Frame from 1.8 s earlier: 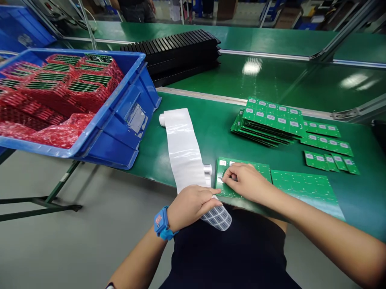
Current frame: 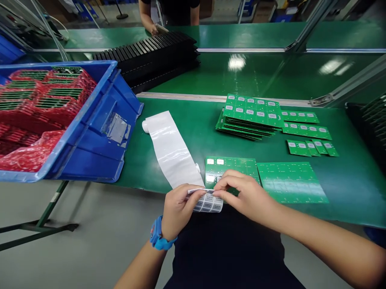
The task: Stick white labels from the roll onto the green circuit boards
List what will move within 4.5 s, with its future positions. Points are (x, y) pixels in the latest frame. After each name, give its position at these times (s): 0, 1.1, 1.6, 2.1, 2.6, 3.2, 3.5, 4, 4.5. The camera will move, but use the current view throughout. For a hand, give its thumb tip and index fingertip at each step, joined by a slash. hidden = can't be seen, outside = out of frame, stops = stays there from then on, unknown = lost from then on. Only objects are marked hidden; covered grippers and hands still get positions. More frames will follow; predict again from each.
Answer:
left hand: (202, 190)/(205, 192) (210, 189)/(205, 197) (212, 192)/(208, 195) (211, 195)/(211, 194) (207, 194)/(205, 201) (215, 196)/(218, 200) (215, 196)/(220, 196) (212, 192)/(220, 191) (206, 191)/(200, 210)
right hand: (216, 193)/(216, 195) (230, 198)/(221, 197) (232, 193)/(228, 185) (241, 175)/(238, 162) (236, 178)/(236, 173) (247, 180)/(249, 187) (246, 180)/(247, 183) (245, 188)/(242, 185) (221, 185)/(220, 190)

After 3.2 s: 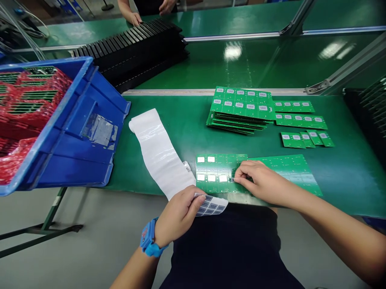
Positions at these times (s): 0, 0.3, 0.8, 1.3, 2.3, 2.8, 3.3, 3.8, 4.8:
white label roll strip: (169, 167) (169, 167) (167, 166) (169, 168) (169, 170) (169, 169) (162, 167) (157, 170) (164, 171)
left hand: (203, 197)/(207, 200) (203, 197)/(209, 196) (200, 193)/(208, 190) (193, 193)/(187, 212) (202, 195)/(208, 201) (201, 194)/(202, 208) (178, 201)/(187, 198) (191, 190)/(194, 190) (213, 198)/(215, 197)
right hand: (237, 178)/(240, 184) (237, 178)/(238, 180) (234, 187)/(231, 184) (207, 186)/(205, 192) (231, 154)/(227, 149) (234, 160)/(228, 160) (196, 198)/(200, 205) (206, 196)/(199, 188) (245, 159)/(246, 162)

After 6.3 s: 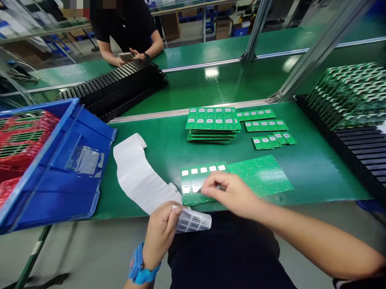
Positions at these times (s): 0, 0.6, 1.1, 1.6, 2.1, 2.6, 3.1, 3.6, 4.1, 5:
white label roll strip: (151, 191) (151, 180) (151, 175) (154, 177) (154, 181) (160, 180) (160, 178) (132, 165) (149, 168) (179, 171)
left hand: (179, 205)/(186, 214) (144, 191)/(136, 181) (158, 189)/(132, 174) (180, 191)/(176, 189) (177, 192)/(179, 198) (184, 194)/(185, 196) (183, 197)/(184, 204) (99, 162)/(106, 151) unknown
right hand: (206, 188)/(206, 193) (243, 185)/(247, 192) (256, 180)/(246, 177) (240, 187)/(238, 181) (191, 195)/(182, 192) (225, 172)/(225, 177) (238, 163)/(239, 169) (247, 159)/(239, 154) (246, 164)/(239, 162) (256, 161)/(258, 165)

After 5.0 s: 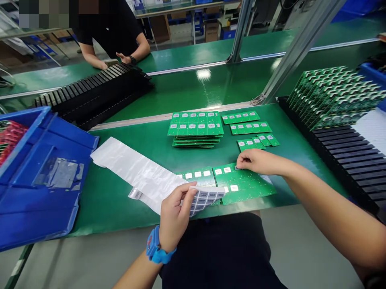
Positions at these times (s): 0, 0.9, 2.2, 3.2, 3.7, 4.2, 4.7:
left hand: (192, 191)/(195, 185) (200, 192)/(198, 186) (203, 198)/(206, 196) (194, 193)/(197, 193) (199, 198)/(207, 195) (197, 193)/(197, 191) (200, 199)/(205, 199)
right hand: (238, 165)/(241, 169) (245, 163)/(237, 159) (219, 195)/(212, 196) (257, 162)/(258, 165) (267, 178)/(258, 174) (267, 181)/(263, 181) (214, 199)/(209, 193)

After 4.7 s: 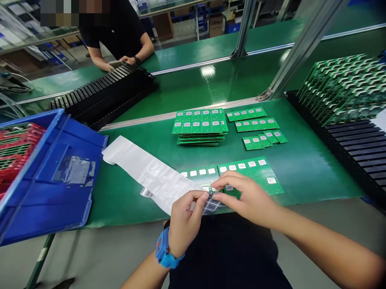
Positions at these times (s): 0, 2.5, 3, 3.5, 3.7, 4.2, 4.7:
white label roll strip: (162, 181) (129, 175) (129, 175) hidden hidden hidden hidden
green circuit board panel: (199, 180) (199, 180) (199, 180) (266, 184) (350, 151) (345, 116) outside
green circuit board panel: (251, 177) (246, 185) (199, 183) (331, 189) outside outside outside
left hand: (205, 195)/(209, 195) (105, 195)/(98, 194) unknown
right hand: (218, 196)/(214, 190) (260, 208)/(257, 185) (202, 218)/(191, 181) (376, 210)/(354, 194) outside outside/(382, 98) outside

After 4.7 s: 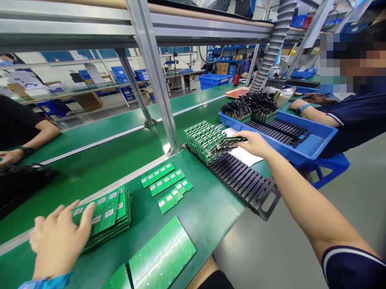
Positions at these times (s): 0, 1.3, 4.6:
green circuit board panel: (229, 143) (222, 153) hidden
right hand: (233, 145)/(230, 140) (229, 151)/(230, 142) (103, 205)/(102, 214)

